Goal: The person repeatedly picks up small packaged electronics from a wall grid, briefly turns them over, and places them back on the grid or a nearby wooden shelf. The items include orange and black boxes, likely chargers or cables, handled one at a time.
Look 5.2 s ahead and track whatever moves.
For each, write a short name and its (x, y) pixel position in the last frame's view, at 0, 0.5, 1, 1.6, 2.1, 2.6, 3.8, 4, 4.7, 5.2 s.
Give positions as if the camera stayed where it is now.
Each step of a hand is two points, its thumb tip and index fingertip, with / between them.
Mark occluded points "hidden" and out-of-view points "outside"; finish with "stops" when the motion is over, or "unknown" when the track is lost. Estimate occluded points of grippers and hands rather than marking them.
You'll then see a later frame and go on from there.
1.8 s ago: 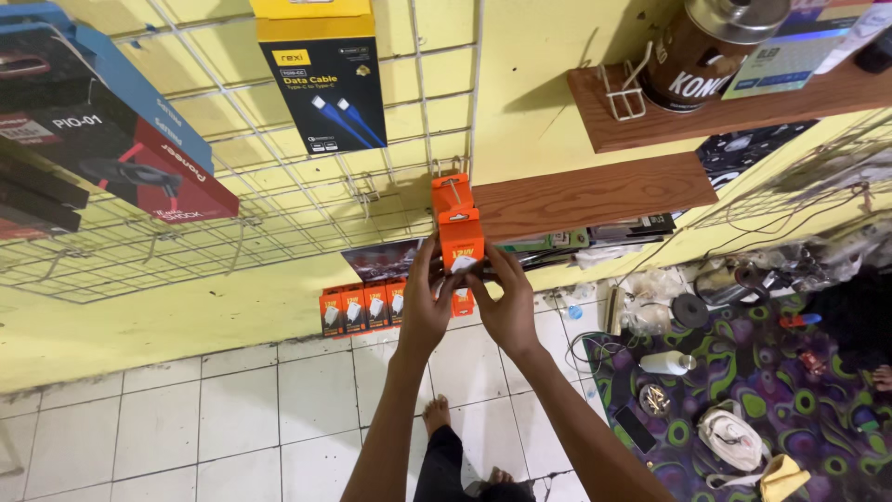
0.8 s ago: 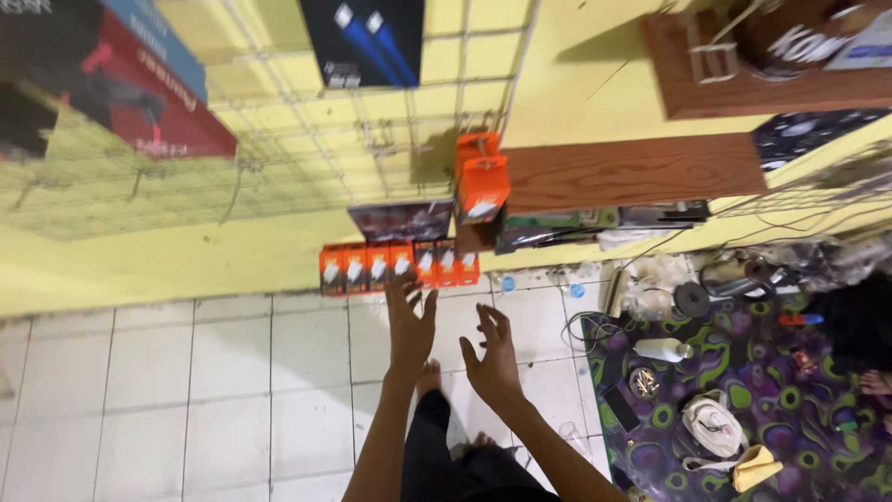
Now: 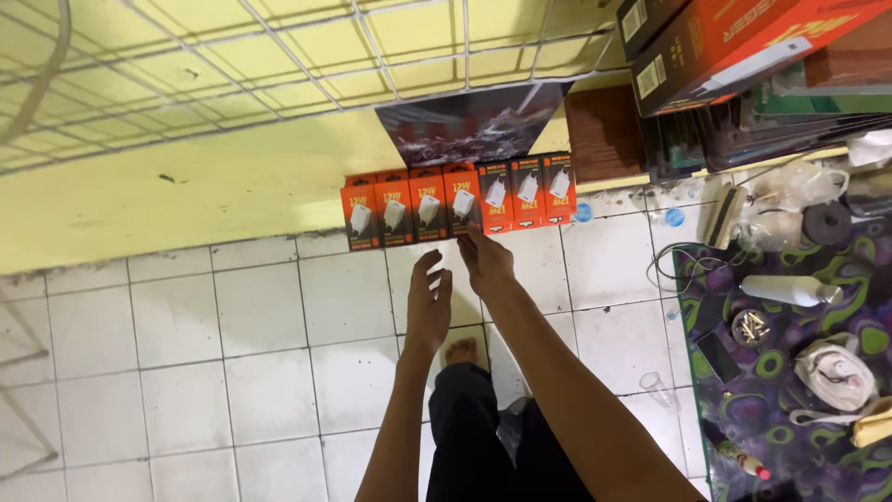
orange charger box: (463, 199) (516, 300) (538, 333) (428, 194) (419, 134) stops
orange charger box: (429, 205) (429, 205) (429, 205) (429, 205) (429, 205) (429, 205) (483, 330) (476, 285) (390, 199) (425, 180)
left hand: (446, 276)/(436, 255) (492, 340)/(449, 291) (503, 306)/(455, 237) (437, 216)/(411, 139) (425, 214)/(384, 173) (400, 297)/(382, 263) (478, 361)/(442, 304) (468, 330)/(427, 257) (400, 243)/(345, 169) (366, 302)/(346, 274)
right hand: (472, 225)/(469, 228) (516, 341)/(512, 327) (530, 301)/(551, 245) (470, 214)/(489, 157) (462, 227)/(498, 177) (459, 294)/(465, 283) (516, 364)/(535, 313) (498, 306)/(511, 249) (426, 228)/(439, 176) (445, 314)/(452, 299)

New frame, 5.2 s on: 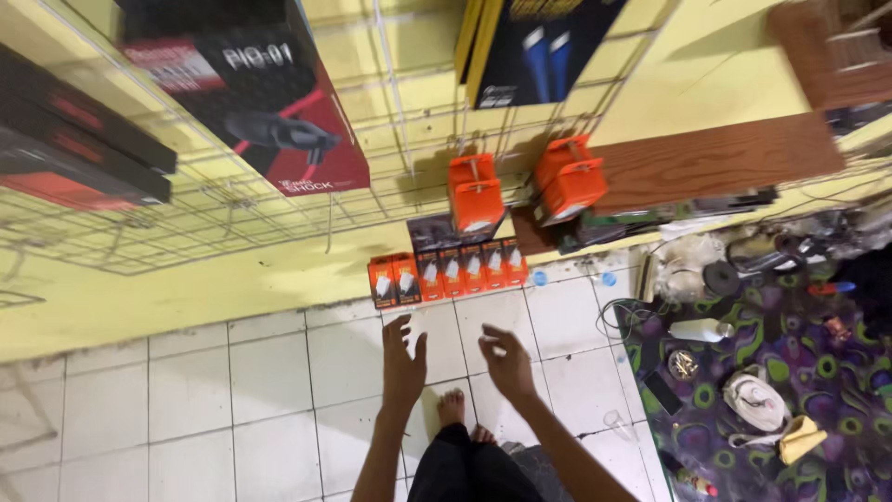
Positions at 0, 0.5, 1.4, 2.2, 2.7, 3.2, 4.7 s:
orange charger box: (406, 279) (406, 279) (437, 384) (407, 295) (389, 249) (385, 229) (385, 229)
orange charger box: (382, 283) (382, 283) (382, 283) (382, 283) (382, 283) (382, 283) (416, 328)
left hand: (424, 342)/(408, 322) (403, 340)/(392, 304) (432, 423)/(410, 377) (399, 343)/(373, 295) (381, 274)/(366, 252) (377, 325)/(363, 306) (398, 377)/(382, 339)
right hand: (480, 351)/(483, 340) (422, 318)/(424, 315) (453, 425)/(467, 391) (421, 332)/(426, 302) (400, 268)/(408, 247) (428, 331)/(434, 315) (418, 388)/(429, 350)

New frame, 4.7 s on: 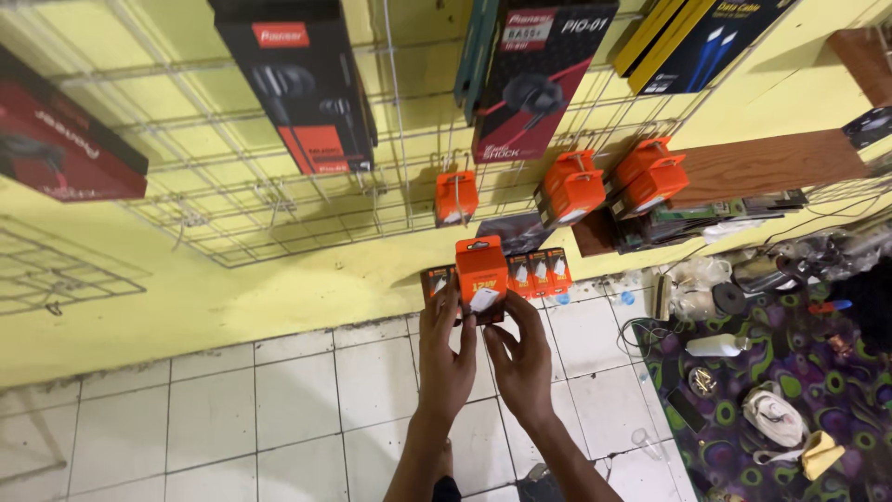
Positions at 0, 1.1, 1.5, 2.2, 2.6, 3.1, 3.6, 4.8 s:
orange charger box: (481, 279) (451, 221) (443, 200) stops
orange charger box: (438, 283) (438, 283) (438, 283) (436, 270) (443, 336) (500, 379) (528, 431) (461, 288)
left hand: (470, 320)/(454, 280) (440, 257)/(427, 219) (423, 327)/(417, 307) (418, 321)/(409, 303) (422, 352)/(406, 327) (509, 406)/(487, 350) (552, 472)/(533, 415) (450, 299)/(435, 253)
right hand: (488, 334)/(503, 294) (449, 264)/(462, 224) (474, 335)/(484, 308) (440, 300)/(434, 299) (467, 352)/(466, 354) (529, 371)/(525, 347) (571, 464)/(565, 402) (473, 297)/(481, 259)

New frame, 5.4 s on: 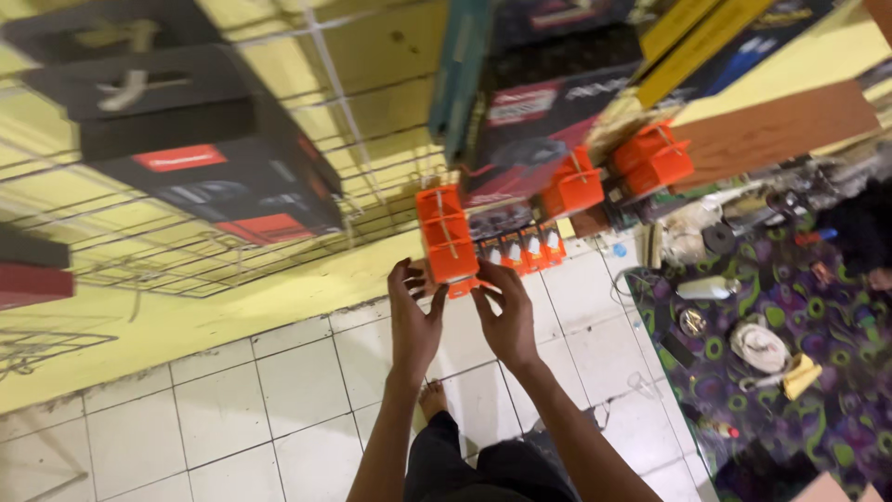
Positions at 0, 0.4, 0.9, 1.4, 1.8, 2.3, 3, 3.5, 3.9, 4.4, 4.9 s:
orange charger box: (451, 257) (451, 257) (451, 257) (438, 299) (549, 349) (698, 425) (509, 465) (371, 308) (340, 248) (324, 238) (324, 238)
left hand: (446, 291)/(408, 263) (457, 354)/(440, 334) (412, 293)/(416, 239) (431, 328)/(416, 284) (541, 377)/(509, 333) (695, 457)/(639, 383) (502, 464)/(445, 408) (384, 324)/(351, 289) (367, 276)/(335, 238) (369, 261)/(339, 245) (432, 326)/(427, 307)
right hand: (478, 291)/(479, 264) (510, 345)/(511, 334) (434, 290)/(426, 289) (449, 309)/(450, 313) (567, 346)/(562, 322) (717, 429)/(695, 358) (514, 434)/(509, 377) (410, 315)/(412, 277) (386, 263)/(390, 229) (394, 279)/(405, 244) (484, 343)/(490, 335)

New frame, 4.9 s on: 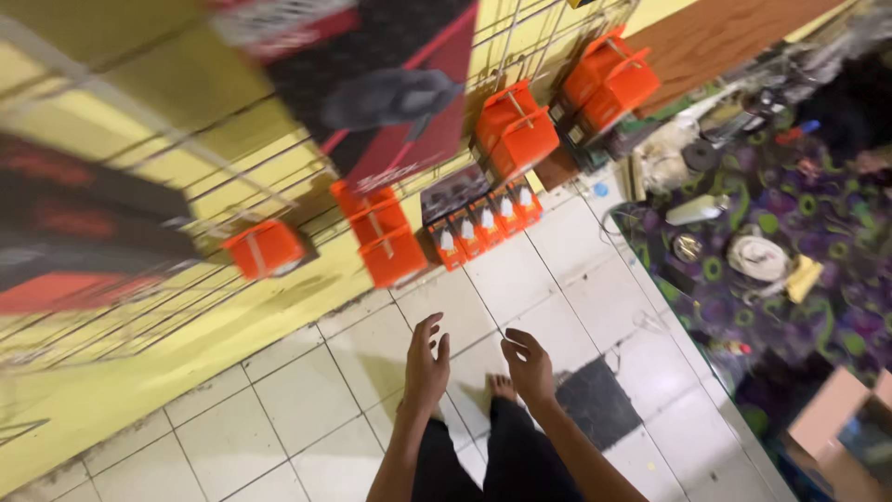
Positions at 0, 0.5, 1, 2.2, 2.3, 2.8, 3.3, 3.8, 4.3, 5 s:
orange charger box: (447, 244) (444, 251) (472, 344) (417, 352) (405, 343) (376, 278) (358, 289) (347, 338) stops
orange charger box: (467, 233) (467, 233) (467, 233) (467, 233) (467, 233) (467, 233) (467, 233) (467, 233) (467, 233) (512, 329)
left hand: (447, 332)/(440, 312) (451, 291)/(450, 248) (478, 385)/(447, 342) (397, 428)/(345, 370) (384, 403)/(342, 346) (364, 305)/(333, 266) (363, 311)/(331, 278) (470, 357)/(454, 327) (521, 259)/(498, 229) (520, 351)/(493, 318)
right hand: (503, 342)/(508, 332) (462, 273)/(452, 276) (493, 352)/(498, 341) (435, 401)/(434, 320) (419, 383)/(418, 315) (398, 292)/(396, 245) (379, 310)/(385, 256) (514, 348)/(521, 329) (509, 247)/(499, 253) (541, 346)/(534, 337)

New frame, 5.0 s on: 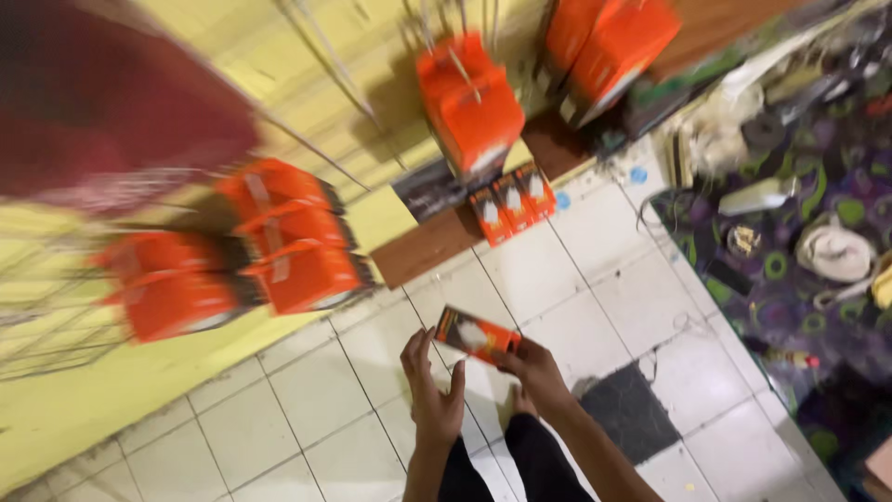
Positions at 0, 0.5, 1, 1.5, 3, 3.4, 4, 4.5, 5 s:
orange charger box: (477, 336) outside outside (234, 491) (85, 395) stops
orange charger box: (491, 215) (491, 215) (491, 215) (491, 215) (491, 215) (491, 215) (491, 227) (497, 246) (493, 428)
left hand: (461, 365)/(432, 331) outside/(422, 465) outside (270, 495)/(189, 448) (349, 411)/(337, 392) (474, 351)/(467, 325) (504, 266)/(492, 238) (500, 283)/(484, 255) (502, 499)/(468, 420)
right hand: (498, 356)/(496, 345) (462, 499)/(456, 440) outside (286, 460)/(284, 392) (388, 429)/(392, 395) (510, 356)/(516, 348) (505, 244)/(500, 248) (516, 255)/(510, 262) (509, 462)/(497, 416)

